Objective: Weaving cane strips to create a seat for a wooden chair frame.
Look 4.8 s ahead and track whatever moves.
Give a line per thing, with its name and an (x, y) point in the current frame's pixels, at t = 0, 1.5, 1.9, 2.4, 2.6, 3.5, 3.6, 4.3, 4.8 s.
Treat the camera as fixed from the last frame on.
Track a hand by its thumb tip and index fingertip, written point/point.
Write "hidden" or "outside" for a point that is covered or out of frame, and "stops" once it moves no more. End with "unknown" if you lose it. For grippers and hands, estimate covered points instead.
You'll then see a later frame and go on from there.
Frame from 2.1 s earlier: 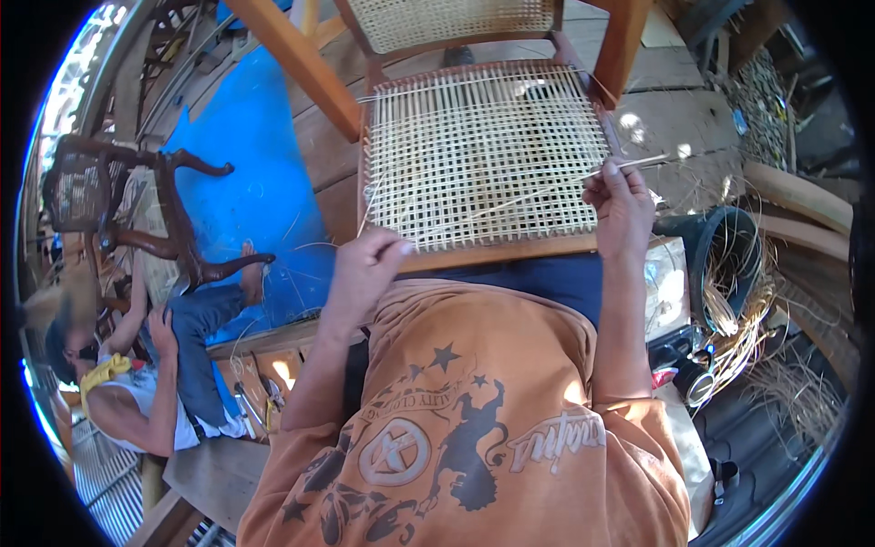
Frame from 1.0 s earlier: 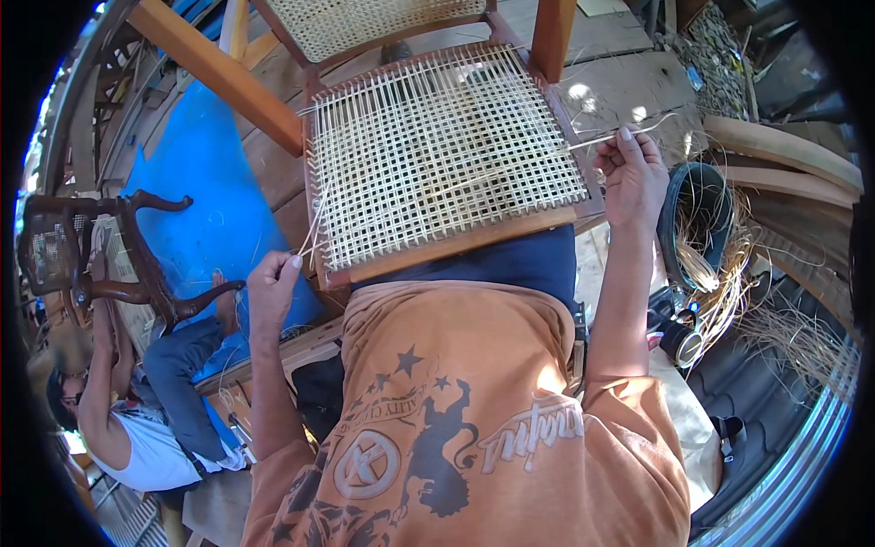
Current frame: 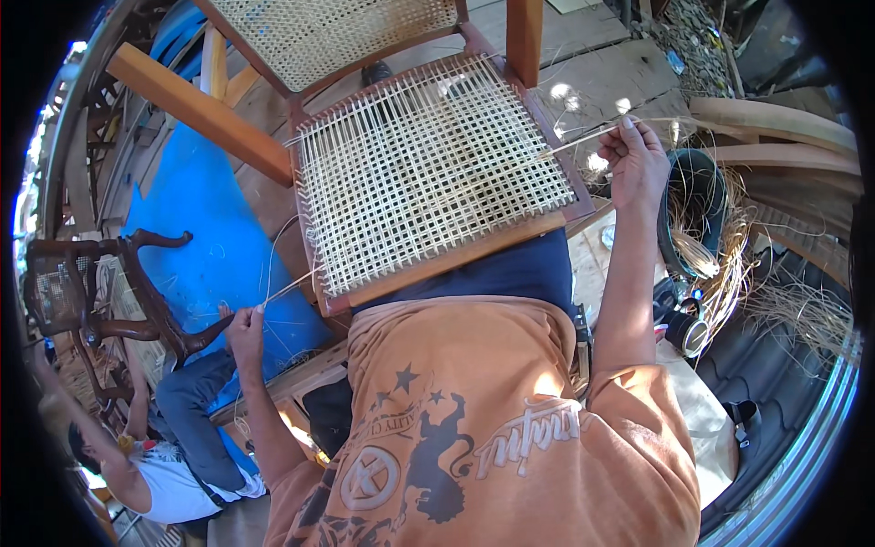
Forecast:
long thin cane strip: (444, 202) (421, 219) (383, 168) (311, 144) (308, 140) (524, 210) (522, 209) (570, 141) (565, 149)
pale cane guide strip: hidden (358, 96) (347, 92) (344, 89) (344, 85) (367, 84) (366, 84) (383, 92) (398, 95)
left hand: (258, 307)/(258, 319) (249, 206)/(252, 206) (269, 140)/(283, 142) (260, 146)/(255, 149) (235, 148)/(241, 152) (250, 174)/(244, 162) (243, 177)/(238, 166) (242, 189)/(242, 183) (241, 200)/(244, 194)
right hand: (626, 120)/(623, 119) (372, 136)/(369, 143) (346, 123)/(347, 132) (314, 144)/(316, 152) (310, 139)/(312, 147) (534, 93)/(528, 95) (523, 101)/(518, 103) (580, 74)/(576, 80) (534, 59)/(521, 63)

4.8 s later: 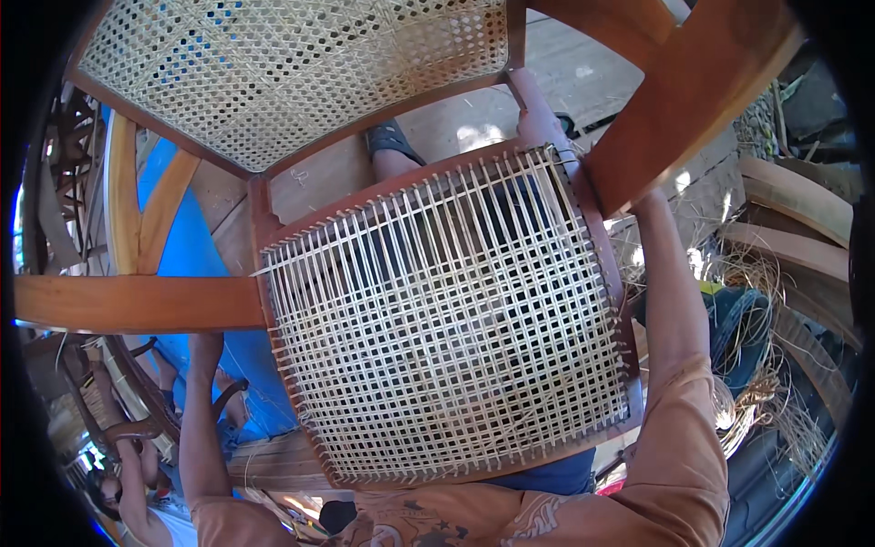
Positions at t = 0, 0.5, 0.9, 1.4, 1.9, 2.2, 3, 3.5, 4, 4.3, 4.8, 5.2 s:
long thin cane strip: (626, 301) (624, 308) (627, 317) (622, 320) (623, 307) hidden hidden hidden hidden hidden (532, 449) (614, 203)
pale cane guide strip: (407, 213) (409, 214) (406, 217) (411, 214) (406, 216) (407, 217) (413, 220) (411, 217) (411, 219) (398, 226) (347, 239) (312, 255)
left hand: (214, 317)/(217, 307) (224, 315)/(223, 301) (224, 319)/(225, 305) (223, 318)/(225, 304) (208, 319)/(207, 301) (192, 316)/(187, 298) (200, 312)/(193, 299) (199, 311)/(191, 302) (193, 305)/(185, 298) (200, 297)/(191, 291) (248, 244)/(264, 261) (210, 265)/(221, 261)
right hand: (612, 149)/(592, 147) (601, 145)/(586, 145) (597, 163)/(580, 157) (596, 157)/(576, 156) (645, 132)/(620, 117) (649, 141)/(636, 125) (634, 164)/(654, 138) (598, 141)/(596, 132) (651, 150)/(651, 145) (716, 174)/(716, 167) (830, 265)/(826, 248) (655, 239)/(645, 226)

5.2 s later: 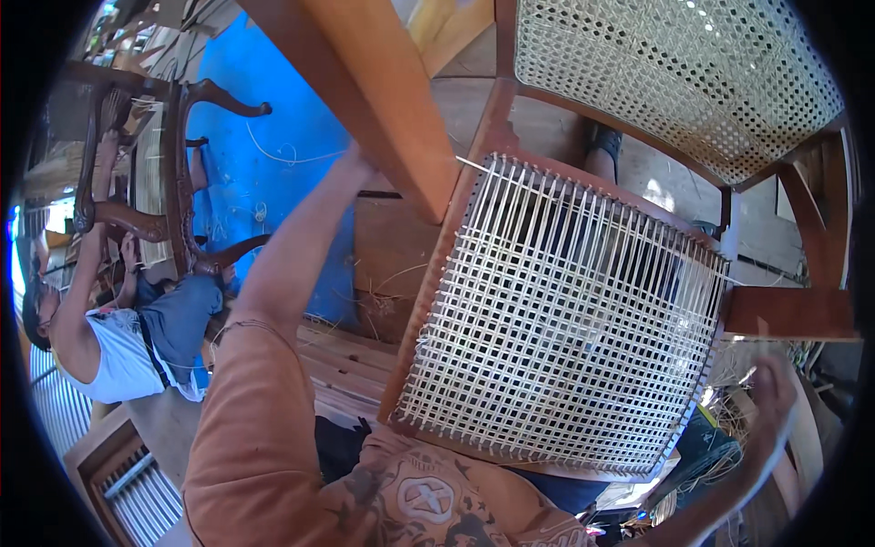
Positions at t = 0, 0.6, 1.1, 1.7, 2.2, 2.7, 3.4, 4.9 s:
long thin cane strip: (762, 335) (500, 200) (472, 165) (478, 164) (480, 435) (496, 147) (510, 205) (625, 246)
pale cane guide strip: (608, 219) (612, 224) (612, 221) (622, 227) (613, 224) (638, 236) (614, 222) (643, 234)
left hand: (386, 113)/(397, 118) (444, 136)/(445, 133) (453, 125)/(455, 133) (464, 144)/(444, 137) (449, 130)/(439, 130) (434, 127)/(432, 134) (466, 162)/(454, 165) (456, 162)/(445, 160)
right hand: (769, 368)/(764, 357) (510, 211)/(499, 221) (479, 175)/(470, 183) (466, 203)/(464, 196) (551, 429)/(575, 373) (748, 288)/(736, 279) (774, 302)/(775, 291) (804, 317)/(800, 307)

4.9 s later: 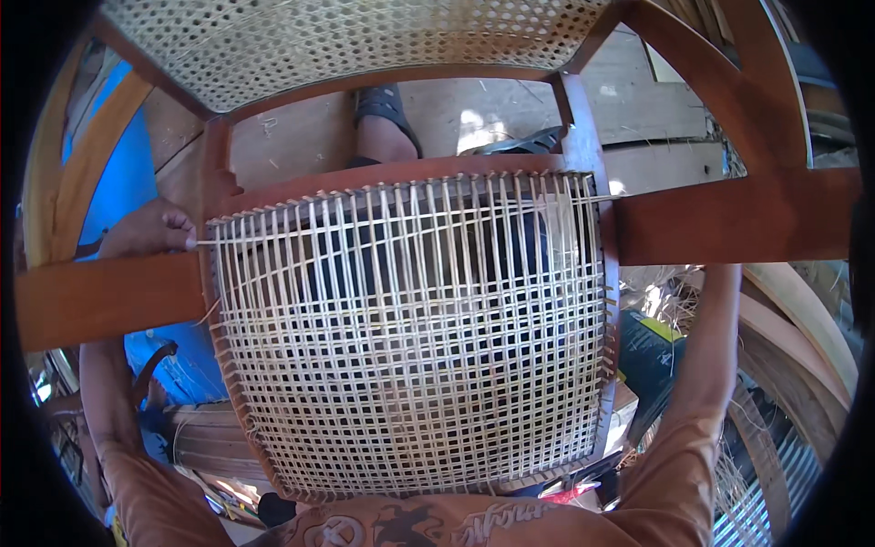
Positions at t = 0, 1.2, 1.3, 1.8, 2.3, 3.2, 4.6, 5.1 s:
long thin cane strip: (396, 241) (377, 219) (377, 219) (342, 252) (357, 255) (380, 271) hidden hidden
pale cane guide strip: (403, 219) (378, 199) stops
left hand: (193, 247)/(190, 247) (193, 345)/(189, 323) (213, 349)/(205, 326) (220, 336)/(217, 314) (218, 311)/(226, 325) (196, 266)/(194, 256) (222, 218)/(221, 231) (232, 242)/(234, 236)
right hand: (740, 192)/(730, 180) (618, 202)/(615, 196) (617, 200)/(616, 196) (609, 216)/(610, 204) (624, 222)/(626, 219) (623, 198)/(628, 191) unknown

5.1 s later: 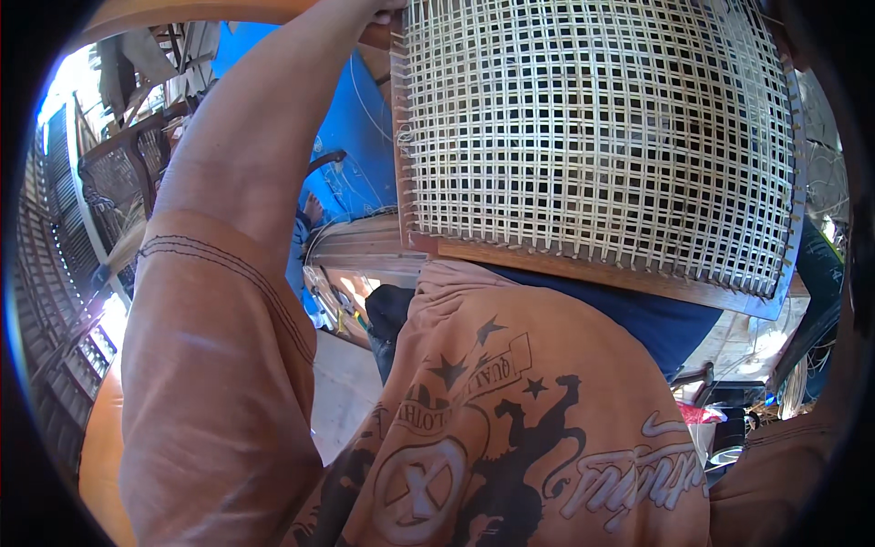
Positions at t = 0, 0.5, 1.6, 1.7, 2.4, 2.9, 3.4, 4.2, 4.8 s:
long thin cane strip: hidden hidden hidden (818, 301) (786, 295) (787, 300) (787, 303) (778, 313) (832, 306)
small bluish-white container: hidden hidden hidden (797, 340) (756, 323) (757, 321) (759, 326) stops
left hand: outside (383, 23)/(377, 24) unknown

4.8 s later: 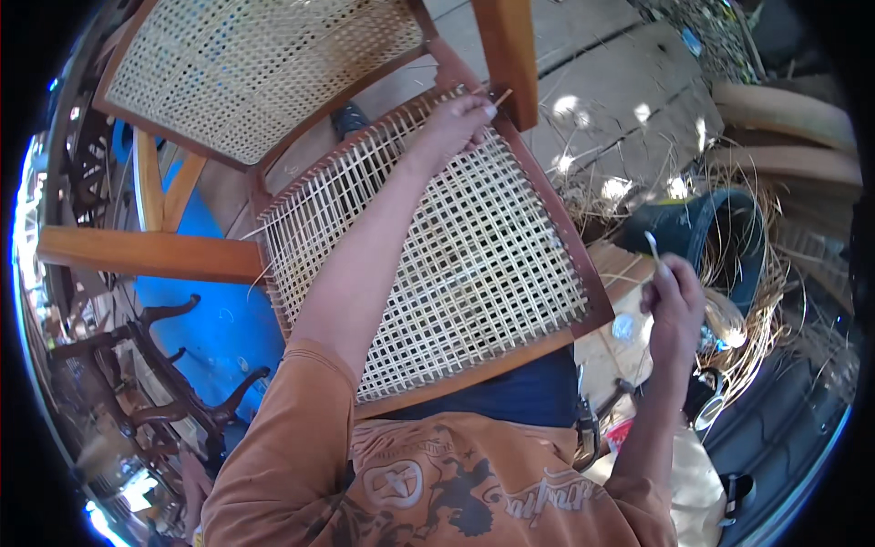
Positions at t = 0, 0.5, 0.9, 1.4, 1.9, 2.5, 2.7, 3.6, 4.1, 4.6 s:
long thin cane strip: (656, 257) (534, 126) (535, 128) (531, 129) (645, 241) (654, 291) (652, 294) (641, 314) (664, 303) (503, 118)
left hand: (495, 111)/(495, 113) (505, 116)/(507, 119) (505, 121)/(508, 127) (510, 120)/(508, 125) (488, 118)/(487, 109) (485, 122)/(489, 112) (490, 124)/(493, 115) (445, 131)/(440, 103) (270, 311)/(269, 298) (261, 282)/(257, 279)
right hand: (660, 266)/(654, 267) (544, 131)/(541, 140) (544, 133)/(541, 142) (539, 133)/(537, 139) (651, 244)/(644, 245) (666, 321)/(662, 323) (665, 327)/(661, 328) (643, 348)/(647, 342) (661, 320)/(665, 310) (504, 120)/(507, 111)

